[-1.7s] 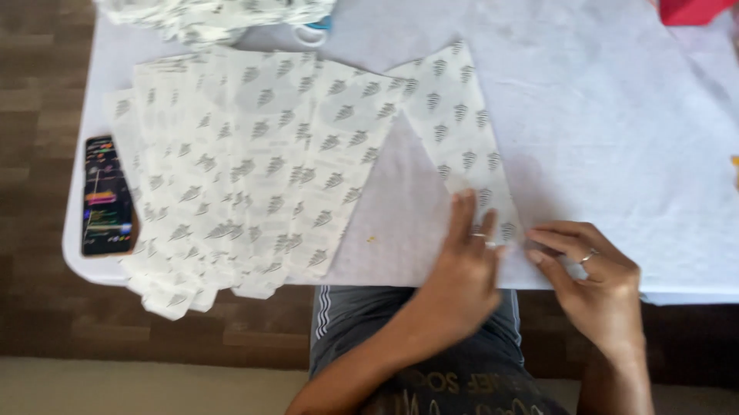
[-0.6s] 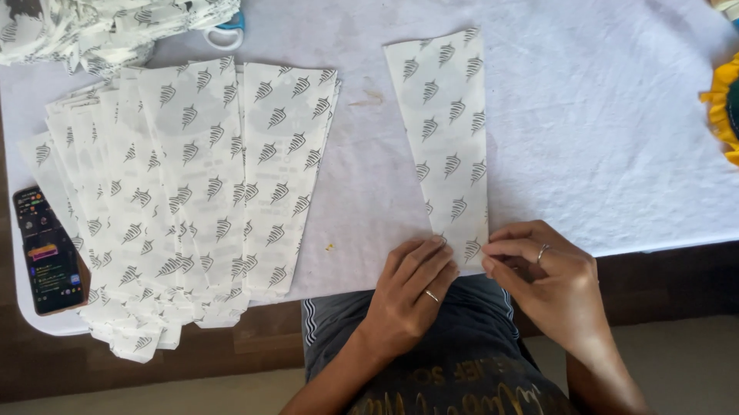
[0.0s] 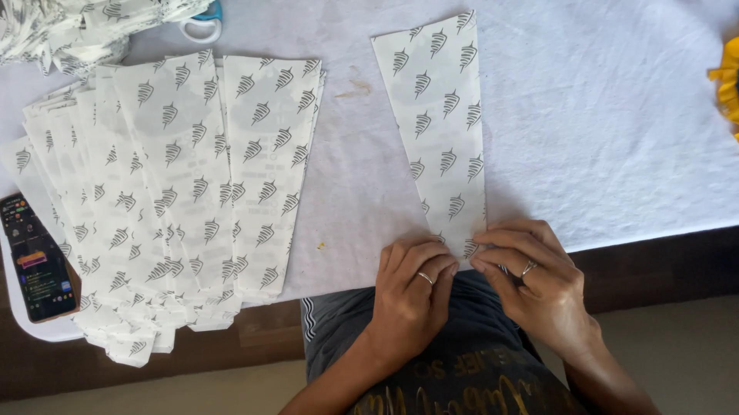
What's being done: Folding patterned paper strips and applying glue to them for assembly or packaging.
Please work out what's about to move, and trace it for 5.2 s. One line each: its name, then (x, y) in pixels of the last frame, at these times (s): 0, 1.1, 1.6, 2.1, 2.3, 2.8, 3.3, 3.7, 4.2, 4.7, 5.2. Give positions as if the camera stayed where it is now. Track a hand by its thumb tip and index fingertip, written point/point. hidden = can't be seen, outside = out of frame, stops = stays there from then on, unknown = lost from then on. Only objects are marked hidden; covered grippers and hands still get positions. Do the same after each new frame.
leaf-patterned tapered paper strip: (439, 133) (451, 127) (658, 74) (678, 83) (687, 88) stops
leaf-patterned tapered paper strip: (268, 167) (268, 167) (268, 167) (279, 172) (313, 169) (441, 169) (452, 169) (521, 134) (524, 136) (533, 123) (529, 124)
left hand: (454, 261)/(453, 260) (449, 257)/(457, 252) (264, 233)/(208, 226) (277, 233)/(243, 233) (318, 229)/(296, 222) (427, 233)/(401, 200) (433, 233)/(410, 198) (424, 219)/(399, 189) (524, 268)/(518, 269) (529, 257)/(524, 254) (504, 245)/(521, 247)
right hand: (471, 259)/(475, 258) (470, 245)/(486, 229) (676, 186)/(698, 184) unknown

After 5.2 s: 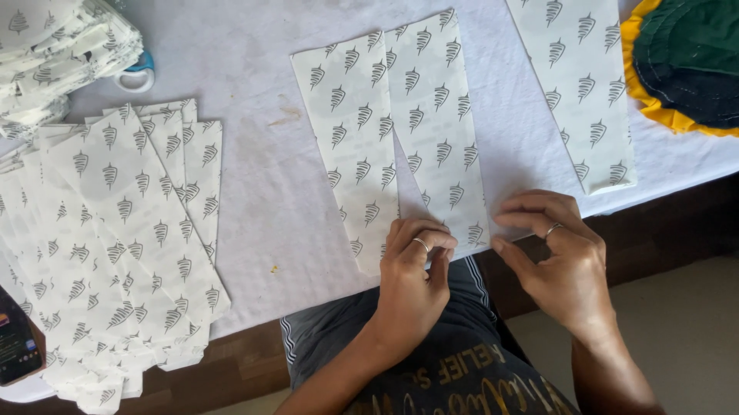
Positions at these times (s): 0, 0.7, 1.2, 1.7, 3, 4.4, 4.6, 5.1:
leaf-patterned tapered paper strip: (439, 127) (465, 104) (513, 102) (507, 105) stops
leaf-patterned tapered paper strip: (352, 148) (352, 148) (351, 147) (362, 146) (360, 147) (417, 120) (453, 116) (448, 120)
left hand: (442, 242)/(454, 243) (438, 257)/(433, 250) (390, 242)/(357, 218) (410, 273)/(399, 255) (391, 258)/(402, 258) (327, 263)/(326, 244) (186, 257)/(137, 261) (183, 273)/(117, 282)
right hand: (493, 234)/(497, 222) (517, 192)/(526, 192) (536, 194)/(546, 190) (430, 255)/(423, 241) (423, 249)/(439, 236) (466, 200)/(480, 187) (496, 191)/(515, 180) (528, 185)/(543, 180)

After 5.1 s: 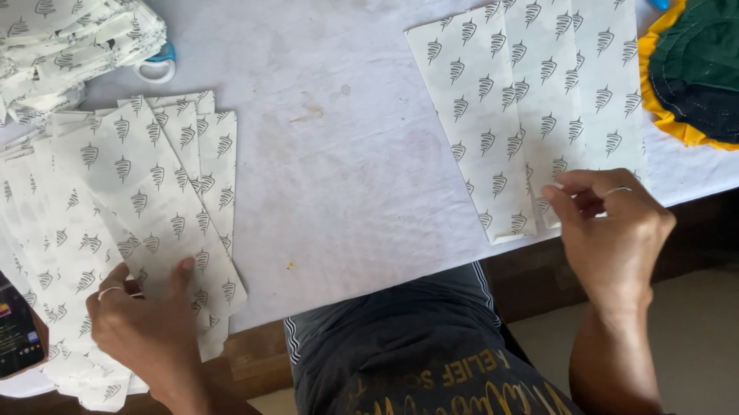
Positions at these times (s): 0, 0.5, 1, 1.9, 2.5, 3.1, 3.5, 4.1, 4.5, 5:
leaf-patterned tapered paper strip: (159, 213) (276, 175) (317, 152) (326, 142) (307, 136) (366, 163) (407, 136) (410, 129) (423, 129) (422, 129)
leaf-patterned tapered paper strip: hidden (324, 137) (350, 102) (319, 150) stops
leaf-patterned tapered paper strip: hidden hidden (328, 220) (234, 177) stops
left hand: (193, 264)/(125, 270) (260, 229)/(233, 218) (312, 229)/(282, 208) (402, 279)/(387, 258) (387, 270)/(385, 265) (408, 257)/(394, 250) (451, 251)/(448, 242) (458, 246)/(454, 252) (464, 252)/(454, 252) (456, 246)/(451, 250)
right hand: (544, 187)/(561, 182) (503, 205)/(504, 201) (391, 207)/(420, 167) (394, 211)/(414, 174) (394, 208)/(401, 185) (465, 223)/(454, 215) (462, 219)/(464, 206) (474, 259)/(468, 244) (476, 252)/(470, 246) (473, 245)/(471, 242)

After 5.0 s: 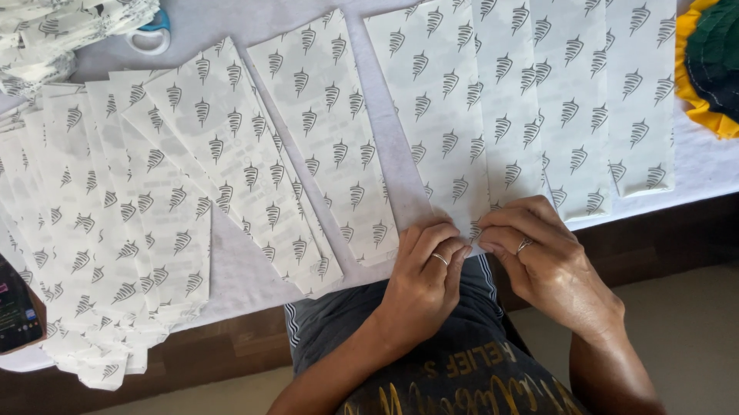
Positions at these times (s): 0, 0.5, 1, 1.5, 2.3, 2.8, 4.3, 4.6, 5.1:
leaf-patterned tapered paper strip: (436, 118) (437, 120) (422, 132) stops
leaf-patterned tapered paper strip: (324, 133) (324, 133) (324, 133) (325, 135) (337, 147) (378, 138) stops
left hand: (466, 242)/(461, 246) (454, 236)/(454, 239) (355, 245)/(359, 225) (366, 243)/(352, 214) (404, 266)/(377, 237) (420, 260)/(401, 241) (406, 268)/(401, 253) (402, 269)/(398, 254) (405, 271)/(400, 259)
right hand: (483, 242)/(482, 238) (477, 233)/(483, 233) (446, 234)/(438, 210) (371, 221)/(384, 199) (382, 210)/(374, 206) (419, 196)/(417, 183) (443, 258)/(434, 250) (417, 270)/(411, 251) (418, 268)/(413, 255)

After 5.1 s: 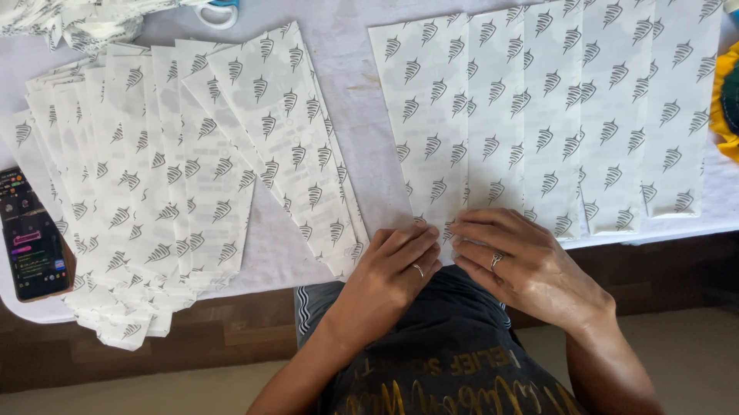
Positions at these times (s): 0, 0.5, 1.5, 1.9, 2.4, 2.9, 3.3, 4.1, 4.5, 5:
leaf-patterned tapered paper strip: (427, 131) (425, 132) (421, 131) (419, 133) (426, 130) (416, 135) hidden hidden hidden (369, 142)
leaf-patterned tapered paper strip: (285, 141) (285, 141) (285, 141) (285, 141) (285, 141) (285, 141) (276, 148) (348, 132) (350, 153) (340, 151)
left hand: (439, 263)/(435, 251) (434, 257)/(433, 253) (441, 256)/(436, 249) (437, 243)/(437, 243) (422, 246)/(435, 239) (418, 256)/(426, 244) (332, 215)/(268, 193) (225, 220)/(184, 204) (370, 260)/(370, 246) (386, 264)/(381, 262)
right hand: (455, 260)/(452, 246) (469, 252)/(457, 240) (456, 253)/(458, 251) (448, 247)/(454, 243) (484, 236)/(478, 226) (502, 246)/(507, 239) (373, 244)/(378, 216) (396, 199)/(404, 181) (406, 206)/(418, 194) (409, 217)/(413, 213)

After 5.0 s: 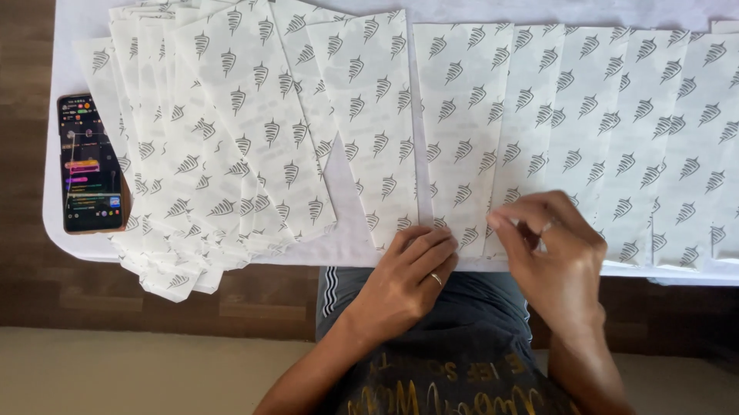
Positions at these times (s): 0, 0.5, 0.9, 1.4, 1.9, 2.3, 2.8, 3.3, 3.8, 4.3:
leaf-patterned tapered paper strip: (372, 124) (372, 124) (372, 124) (372, 124) (371, 128) (361, 111) (405, 143) (408, 140) stops
left hand: (456, 260)/(451, 258) (456, 261)/(455, 255) (456, 252)/(451, 252) (413, 242)/(423, 235) (394, 222)/(359, 186) (381, 219)/(354, 182) (423, 268)/(414, 253) (407, 262)/(410, 256) (406, 255)/(406, 252) (382, 245)/(396, 249)
right hand: (488, 217)/(494, 214) (471, 260)/(471, 254) (470, 251)/(471, 253) (475, 251)/(471, 254) (406, 217)/(420, 199) (392, 214)/(401, 199) (432, 213)/(440, 203) (422, 254)/(422, 251) (421, 254)/(419, 254) (423, 249)/(424, 253)

